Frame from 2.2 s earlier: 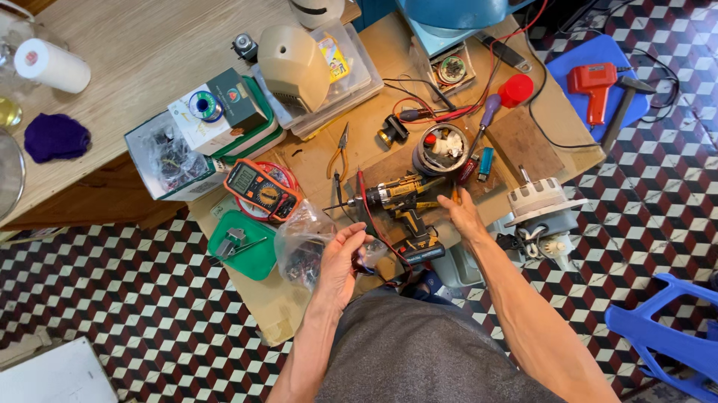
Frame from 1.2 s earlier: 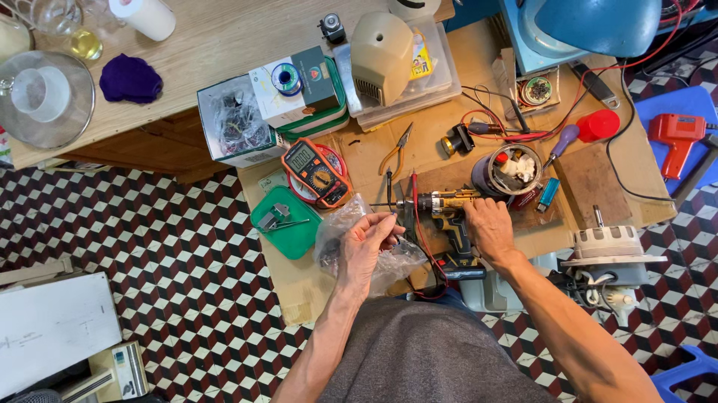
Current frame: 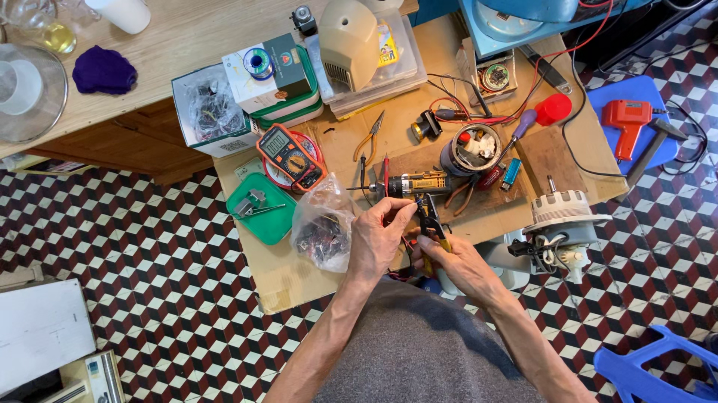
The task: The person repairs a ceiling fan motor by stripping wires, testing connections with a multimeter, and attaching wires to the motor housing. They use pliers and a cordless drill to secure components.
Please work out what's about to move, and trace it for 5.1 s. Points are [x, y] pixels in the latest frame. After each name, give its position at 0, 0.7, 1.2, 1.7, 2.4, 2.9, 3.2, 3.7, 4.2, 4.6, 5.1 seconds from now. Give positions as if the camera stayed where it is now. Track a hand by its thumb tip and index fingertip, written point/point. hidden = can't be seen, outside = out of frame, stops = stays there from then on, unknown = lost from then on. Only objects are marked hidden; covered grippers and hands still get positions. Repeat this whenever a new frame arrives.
yellow-handled wire stripper: [431, 228] [437, 227] [439, 226] [438, 227] [440, 227] [439, 226] [438, 226] [440, 226] [435, 229] [432, 209] [423, 207]
right hand: [424, 239]/[418, 256] [427, 238]/[443, 213] [428, 238]/[446, 220] [428, 241]/[447, 221] [433, 237]/[452, 219] [435, 236]/[451, 218] [435, 236]/[450, 218] [436, 236]/[449, 220] [436, 237]/[445, 233] [434, 216]/[437, 230] [404, 228]/[408, 210]

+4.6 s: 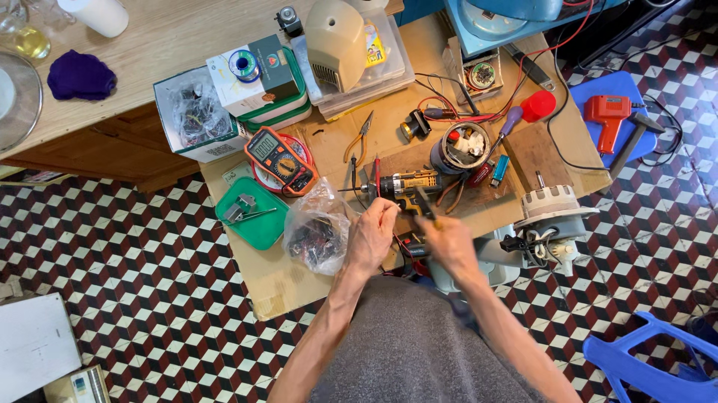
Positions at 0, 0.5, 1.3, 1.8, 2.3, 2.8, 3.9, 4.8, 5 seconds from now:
yellow-handled wire stripper: [425, 209] [416, 208] [446, 191] [418, 218] [419, 218] [418, 221] [422, 224] [420, 219] [413, 218]
right hand: [427, 216]/[431, 230] [398, 229]/[401, 211] [425, 204]/[426, 199] [412, 227]/[422, 208] [410, 229]/[422, 208] [413, 231]/[426, 209] [412, 234]/[426, 219] [422, 228]/[424, 218] [416, 227]/[414, 216]

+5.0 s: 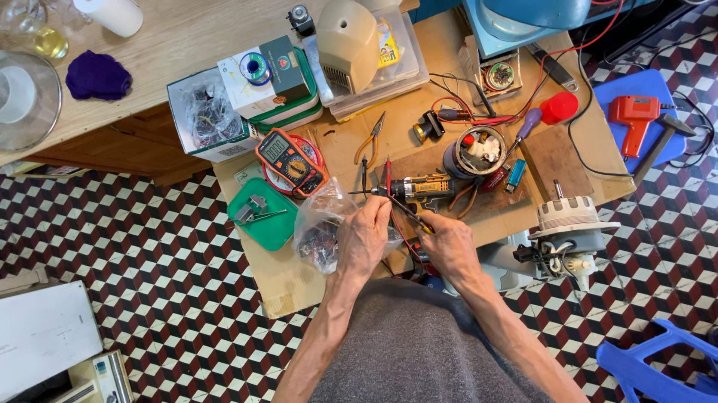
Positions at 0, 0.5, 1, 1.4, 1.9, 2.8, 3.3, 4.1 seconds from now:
yellow-handled wire stripper: [417, 219] [414, 181] [419, 202] [439, 143] stops
small black capacitor with wire leads: hidden [360, 249] [414, 251] [453, 253] [497, 254] [509, 262] [499, 261] [491, 257]
orange-handled cutting pliers: [467, 195] [467, 195] [467, 195] [467, 195] [467, 195] [467, 195] [468, 188] [556, 332]
left hand: [387, 201]/[386, 204] [349, 201]/[362, 201] [369, 183]/[372, 183] [408, 188]/[407, 177] [520, 259]/[515, 249] [534, 265]/[530, 263] [510, 239]/[518, 254] [508, 242]/[512, 242]
right hand: [420, 228]/[418, 217] [404, 185]/[427, 178] [409, 205]/[428, 199] [435, 231]/[449, 215] [476, 319]/[479, 309] [464, 244]/[472, 230] [450, 199]/[471, 200] [539, 328]/[523, 316]

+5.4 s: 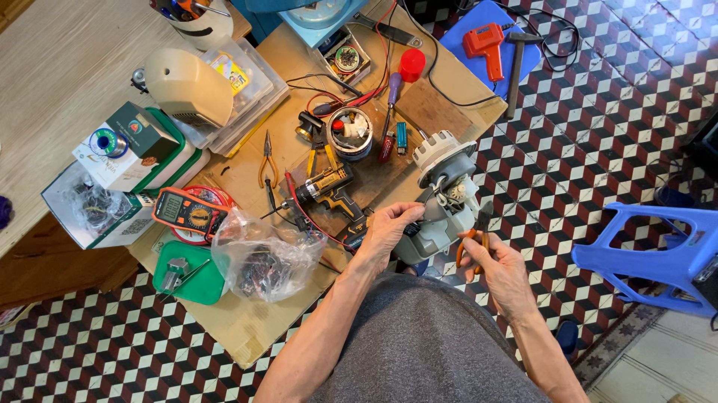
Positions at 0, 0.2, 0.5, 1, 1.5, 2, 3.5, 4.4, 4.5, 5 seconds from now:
small black capacitor with wire leads: [412, 228] [419, 233] [425, 242] [435, 246] [422, 251] [412, 228] [407, 218] [244, 210] [236, 205] [222, 192]
orange-handled cutting pliers: [476, 241] [474, 240] [484, 222] [487, 209] [493, 218] [454, 225] [451, 221] [394, 247] [389, 247] [373, 250]
left hand: [419, 209]/[423, 211] [430, 216]/[430, 217] [437, 219]/[440, 228] [457, 221]/[453, 243] [450, 219]/[439, 231] [412, 198]/[427, 207] [423, 214]/[426, 213] [244, 209]/[239, 202] [229, 205]/[230, 198] [194, 197]/[212, 186]
right hand: [470, 244]/[459, 240] [471, 242]/[458, 239] [476, 228]/[465, 219] [477, 221]/[466, 214] [483, 218]/[466, 217] [450, 237]/[448, 234] [446, 230]/[454, 236] [389, 255]/[412, 264] [384, 256]/[407, 264] [369, 260]/[390, 267]

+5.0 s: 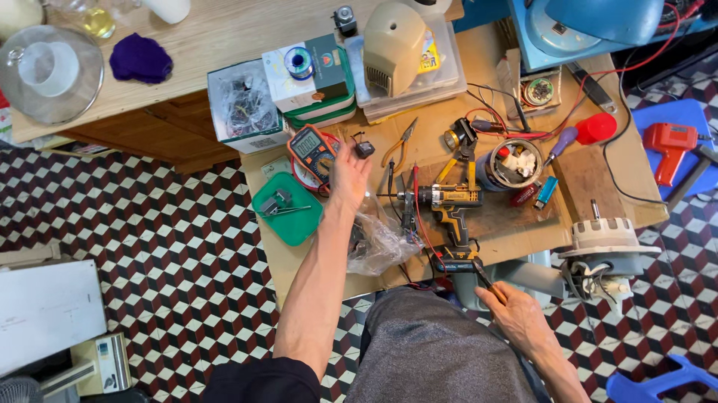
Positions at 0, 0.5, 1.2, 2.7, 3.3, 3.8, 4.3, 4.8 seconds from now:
small black capacitor with wire leads: [363, 149] [405, 129] [405, 129] [418, 130] stops
orange-handled cutting pliers: [489, 283] [485, 252] [490, 211] [497, 206] stops
left hand: [341, 141]/[354, 138] [400, 190]/[404, 183] [396, 165]/[386, 154] [414, 147]/[411, 131] stops
right hand: [479, 290]/[493, 307] [478, 255]/[480, 278] [479, 215]/[481, 215] [438, 250]/[468, 233] [438, 250]/[468, 233] stops

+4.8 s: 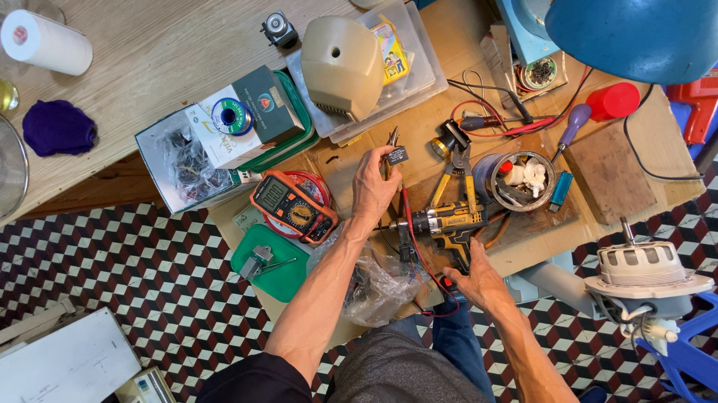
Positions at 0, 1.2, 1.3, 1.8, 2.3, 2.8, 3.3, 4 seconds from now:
yellow-handled wire stripper: [459, 168] [461, 212] [488, 246] [612, 398] [672, 361] [705, 331] [683, 318] [667, 314]
left hand: [394, 168]/[389, 149] [459, 224]/[452, 221] [500, 297]/[494, 287] [655, 359]/[673, 344] [663, 303]/[658, 288] [663, 276]/[658, 266] [659, 278]/[657, 269] [658, 290]/[659, 276]
right hand: [445, 269]/[475, 236] [522, 324]/[529, 291] [562, 346]/[584, 301] [619, 386]/[599, 364] [681, 377]/[677, 349] [704, 344]/outside [685, 340]/outside [664, 336]/[701, 318]

